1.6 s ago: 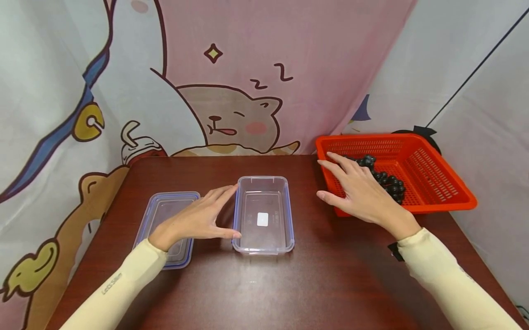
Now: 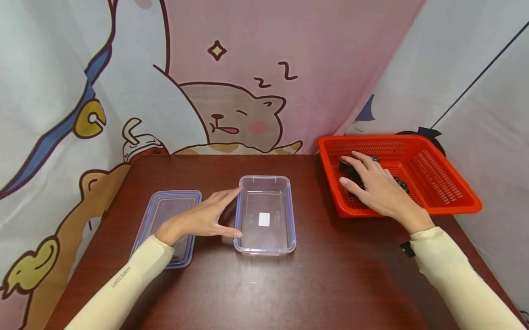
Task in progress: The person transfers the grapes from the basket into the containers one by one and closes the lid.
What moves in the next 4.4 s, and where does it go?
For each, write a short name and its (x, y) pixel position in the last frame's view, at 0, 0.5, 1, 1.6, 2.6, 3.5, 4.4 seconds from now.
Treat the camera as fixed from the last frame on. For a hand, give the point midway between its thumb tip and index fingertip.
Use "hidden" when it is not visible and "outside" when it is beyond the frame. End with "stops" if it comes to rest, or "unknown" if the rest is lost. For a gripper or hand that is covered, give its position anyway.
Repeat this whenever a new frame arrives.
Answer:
right hand: (348, 170) (349, 169) (353, 167) (355, 166) (356, 165) (358, 166) (355, 172)

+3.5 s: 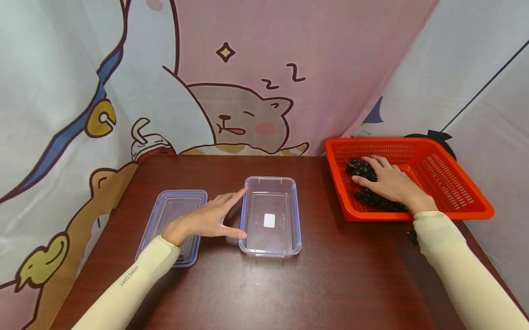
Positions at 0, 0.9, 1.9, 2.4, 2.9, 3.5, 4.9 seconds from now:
right hand: (365, 168) (362, 174) (364, 180) (364, 179) (365, 175) (369, 171) (362, 160)

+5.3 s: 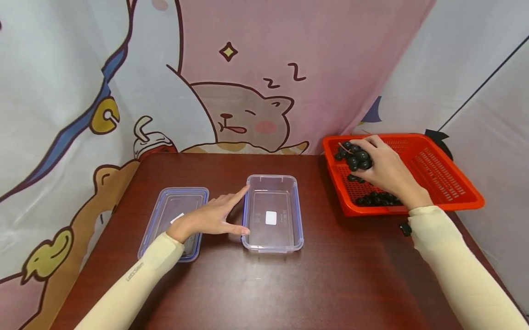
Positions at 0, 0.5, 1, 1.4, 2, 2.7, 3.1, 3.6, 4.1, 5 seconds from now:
bunch of black grapes: (355, 158) (350, 158) (340, 159) (330, 162) (316, 166) (295, 174) (289, 178) (279, 182) (270, 188) (264, 199)
right hand: (357, 158) (351, 157) (340, 158) (330, 160) (316, 163) (296, 173) (291, 177) (281, 181) (270, 189) (265, 199)

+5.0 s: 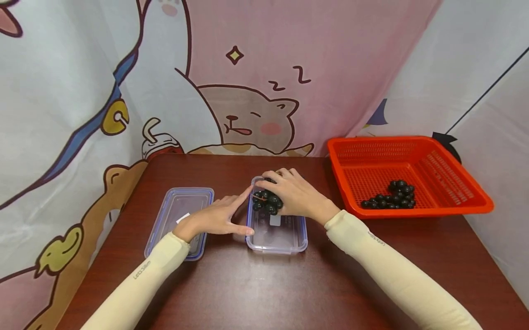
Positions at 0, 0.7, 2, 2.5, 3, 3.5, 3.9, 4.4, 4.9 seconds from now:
right hand: (269, 200) (282, 200) (282, 202) (278, 199) (276, 209) (269, 209) (266, 210) (265, 201) (264, 202)

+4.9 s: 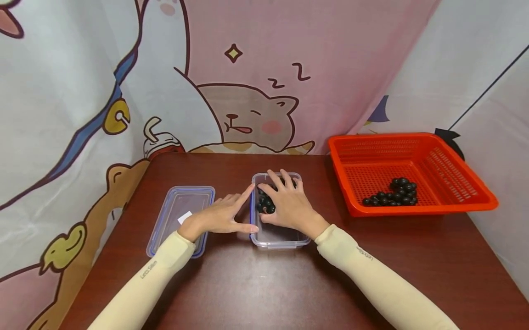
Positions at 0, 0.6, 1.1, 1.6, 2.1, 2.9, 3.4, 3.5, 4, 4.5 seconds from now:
right hand: (265, 200) (263, 198) (271, 202) (278, 203) (281, 193) (280, 204) (285, 196) (290, 193) (297, 188) (312, 181)

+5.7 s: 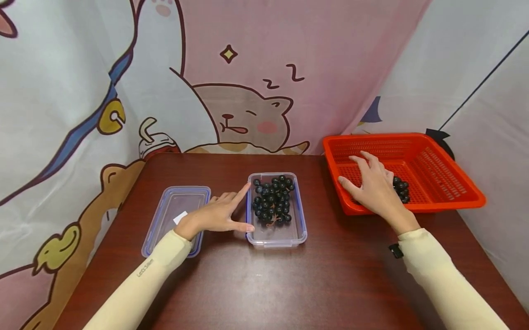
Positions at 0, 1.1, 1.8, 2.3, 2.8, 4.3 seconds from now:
bunch of black grapes: (398, 191) (398, 191) (398, 191) (398, 191) (385, 190) (387, 187)
right hand: (351, 168) (368, 174) (372, 177) (376, 182) (378, 188) (386, 194)

